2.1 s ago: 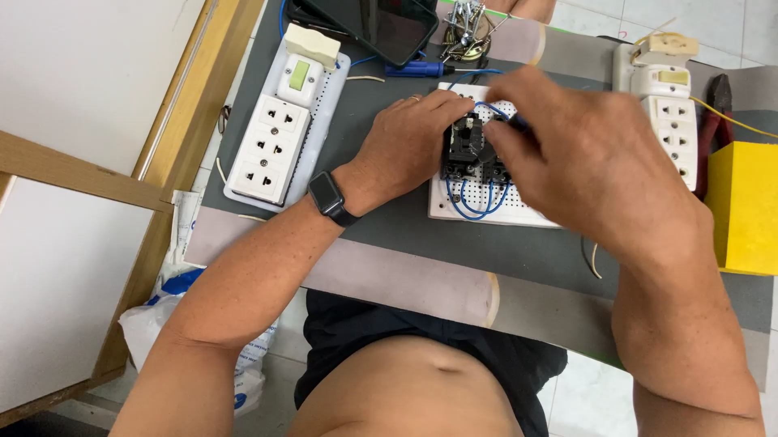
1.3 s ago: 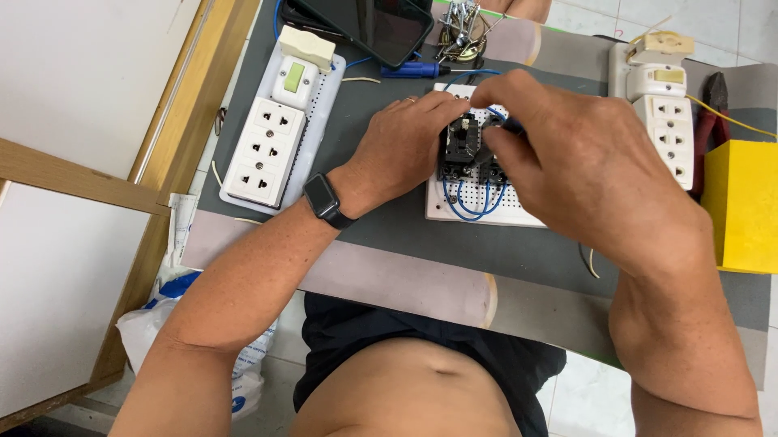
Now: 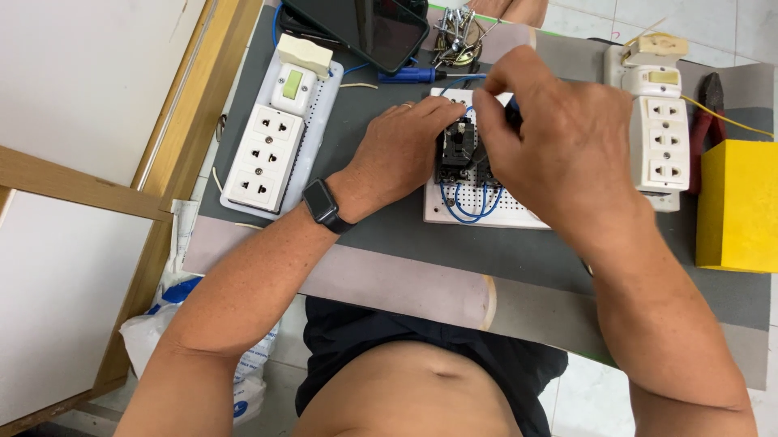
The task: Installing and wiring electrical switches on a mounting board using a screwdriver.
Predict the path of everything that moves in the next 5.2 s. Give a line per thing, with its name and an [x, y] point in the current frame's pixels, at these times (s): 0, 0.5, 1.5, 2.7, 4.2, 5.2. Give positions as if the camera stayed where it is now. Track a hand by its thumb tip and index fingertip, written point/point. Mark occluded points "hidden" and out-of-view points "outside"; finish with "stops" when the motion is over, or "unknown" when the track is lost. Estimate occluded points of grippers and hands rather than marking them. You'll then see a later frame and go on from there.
right hand: [490, 83]/[500, 87] [487, 106]/[478, 85] [487, 135]/[468, 93] [497, 140]/[463, 82] [495, 127]/[477, 92] [485, 106]/[493, 104]

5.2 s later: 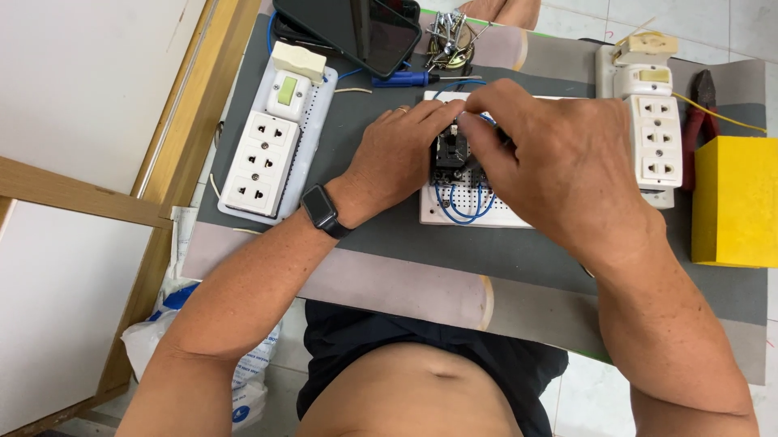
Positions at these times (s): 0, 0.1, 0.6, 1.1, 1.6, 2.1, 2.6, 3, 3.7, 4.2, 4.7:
dark screwdriver with blue cap: [498, 137] [497, 137] [491, 137] [488, 139] [487, 143] [490, 137] [475, 139] [499, 137] [494, 136] [502, 139] [507, 141]
right hand: [477, 109]/[485, 107] [487, 122]/[464, 95] [494, 132]/[465, 89] [489, 140]/[467, 101] [492, 131]/[485, 100] [469, 113]/[488, 116] [473, 152]/[470, 119] [467, 109]/[488, 98] [468, 124]/[476, 82] [477, 115]/[487, 100] [489, 124]/[483, 105]

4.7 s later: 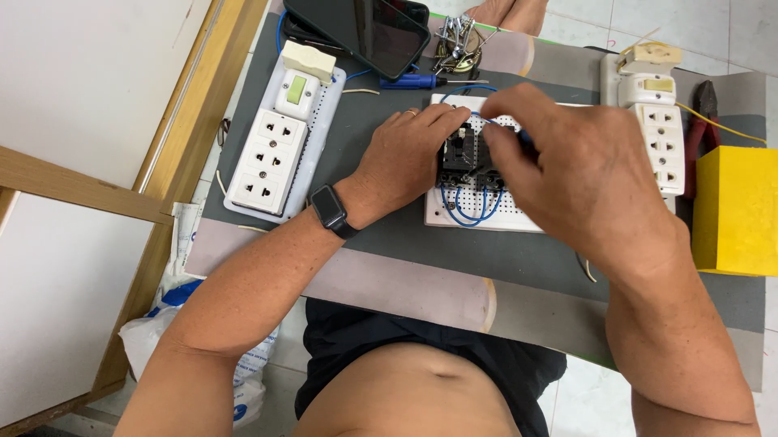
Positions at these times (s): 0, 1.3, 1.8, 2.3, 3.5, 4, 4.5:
dark screwdriver with blue cap: [517, 143] [520, 143] [518, 144] [504, 134] [512, 142] [502, 153] [512, 155]
right hand: [498, 126]/[493, 107] [503, 120]/[502, 98] [509, 121]/[506, 97] [499, 129]/[502, 115] [487, 131]/[484, 114] [516, 158]/[494, 114] [505, 143]/[518, 85]

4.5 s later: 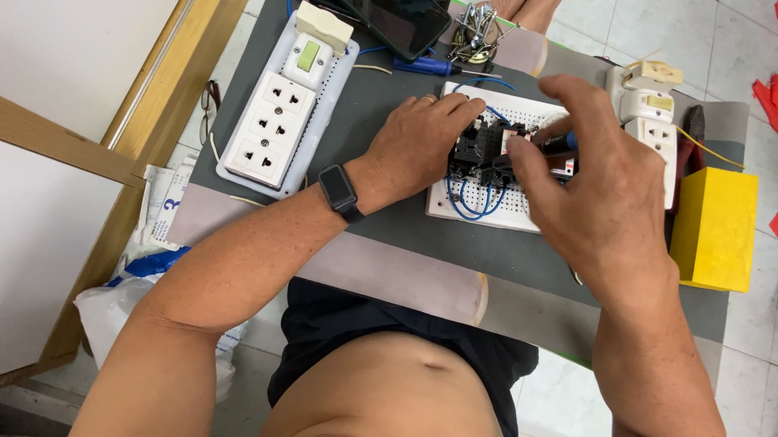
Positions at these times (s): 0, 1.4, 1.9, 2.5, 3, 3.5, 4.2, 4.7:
right hand: [525, 141]/[550, 84] [543, 165]/[529, 113] [520, 127]/[517, 102] [524, 159]/[508, 114] [539, 160]/[525, 122] [525, 155]/[525, 113] [538, 143]/[540, 109] [529, 123]/[548, 131]

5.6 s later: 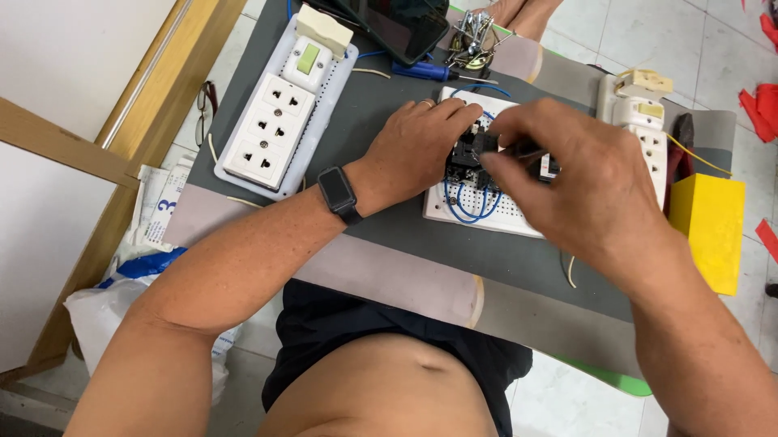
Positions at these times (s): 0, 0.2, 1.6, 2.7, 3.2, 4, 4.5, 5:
dark screwdriver with blue cap: [523, 151] [517, 150] [516, 154] [516, 152] [514, 153] [520, 154] [522, 156] [505, 171]
right hand: [507, 154]/[499, 133] [526, 137]/[513, 120] [510, 136]/[513, 112] [524, 140]/[518, 120] [521, 138]/[513, 126] [533, 141]/[525, 124] [533, 142]/[526, 130] [514, 177]/[492, 157]

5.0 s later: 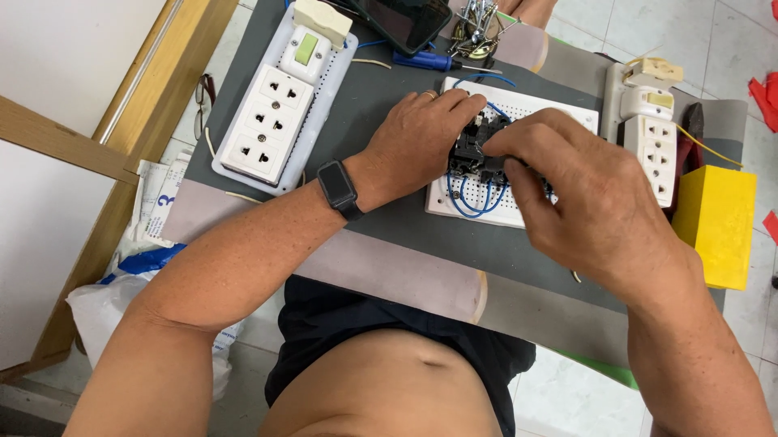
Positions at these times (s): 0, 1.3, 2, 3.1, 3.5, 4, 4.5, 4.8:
dark screwdriver with blue cap: [511, 163] [546, 169] [556, 177] [570, 189] [540, 184] [552, 189] [567, 189] [587, 184]
small metal screw: hidden [481, 189] [465, 192] hidden hidden [459, 178] [460, 182] [486, 175]
left hand: [449, 133]/[479, 100] [452, 140]/[475, 99] [440, 136]/[476, 101] [453, 138]/[481, 121] [459, 177]/[465, 166] [462, 177]/[453, 176] [466, 182]/[450, 183] [455, 192]/[449, 185]
right hand: [520, 169]/[497, 148] [559, 158]/[562, 141] [570, 163]/[581, 146] [591, 170]/[607, 161] [553, 181]/[558, 170] [565, 178]/[573, 166] [579, 174]/[588, 166] [612, 171]/[626, 163]

